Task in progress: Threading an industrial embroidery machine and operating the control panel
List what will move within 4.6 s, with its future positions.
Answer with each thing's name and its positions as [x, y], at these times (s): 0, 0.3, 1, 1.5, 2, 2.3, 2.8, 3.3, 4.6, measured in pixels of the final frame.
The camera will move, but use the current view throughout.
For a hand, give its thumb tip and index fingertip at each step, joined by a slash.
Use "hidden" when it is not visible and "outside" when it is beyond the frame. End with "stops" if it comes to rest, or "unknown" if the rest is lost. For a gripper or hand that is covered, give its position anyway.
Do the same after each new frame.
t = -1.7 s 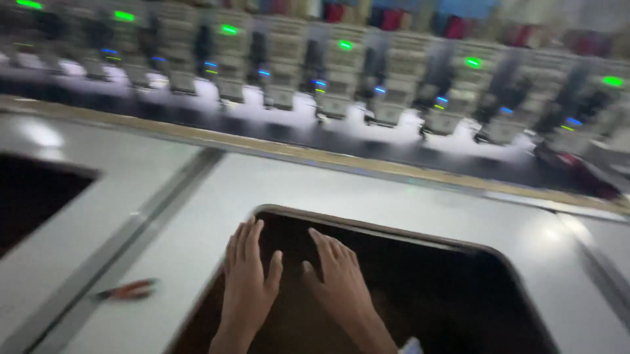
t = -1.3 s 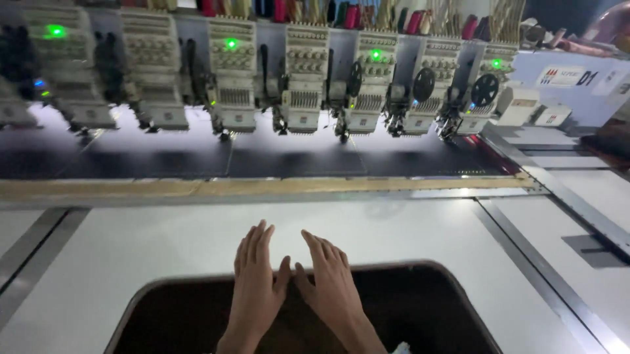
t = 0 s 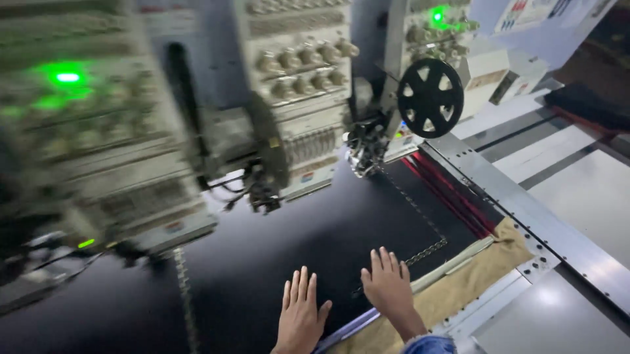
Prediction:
thin gold thread: hidden hidden hidden [364, 181] [353, 184] [341, 182] [379, 158] [374, 165] [352, 185]
left hand: [330, 301]/[314, 275] [373, 242]/[351, 218] [400, 172]/[390, 159] [377, 191]/[378, 192] [346, 187]/[347, 187] [344, 188]/[342, 187] [393, 161]/[388, 155] [389, 167]/[381, 160] [376, 235]/[357, 213]
right hand: [364, 270]/[374, 252] [392, 224]/[406, 205] [388, 202]/[398, 186] [386, 198]/[400, 186] [380, 198]/[390, 187] [382, 198]/[391, 191] [395, 194]/[395, 196] [403, 190]/[398, 189] [393, 202]/[395, 189]

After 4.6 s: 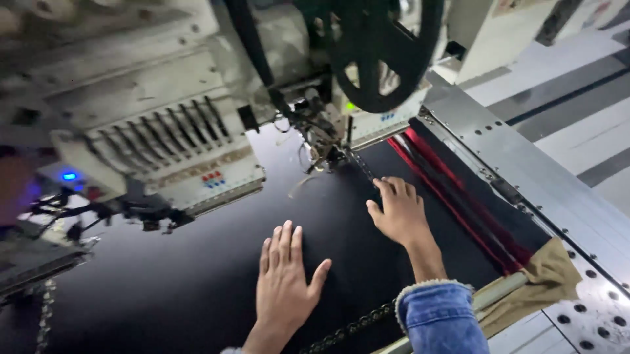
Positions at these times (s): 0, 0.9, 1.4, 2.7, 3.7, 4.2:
left hand: [327, 263]/[299, 228] [272, 331]/[246, 289] [337, 248]/[303, 181] [282, 118]/[289, 111] outside outside
right hand: [370, 203]/[376, 183] [312, 332]/[337, 300] outside outside outside outside

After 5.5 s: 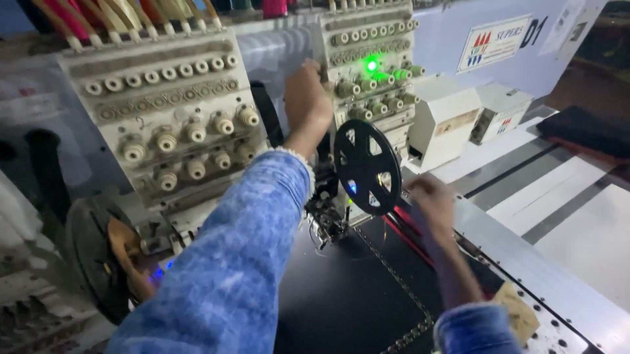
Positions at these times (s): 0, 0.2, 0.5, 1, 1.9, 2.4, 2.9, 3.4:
left hand: [310, 67]/[333, 76] [327, 81]/[325, 75] [326, 85]/[322, 73] [321, 85]/[321, 74] [323, 71]/[317, 70] [313, 77]/[322, 75] stops
right hand: [416, 196]/[403, 189] [373, 234]/[356, 220] [357, 220]/[348, 207] [353, 219]/[357, 212] [410, 79]/[412, 81] [329, 41]/[336, 29] [336, 43]/[336, 23] [334, 42]/[342, 26]

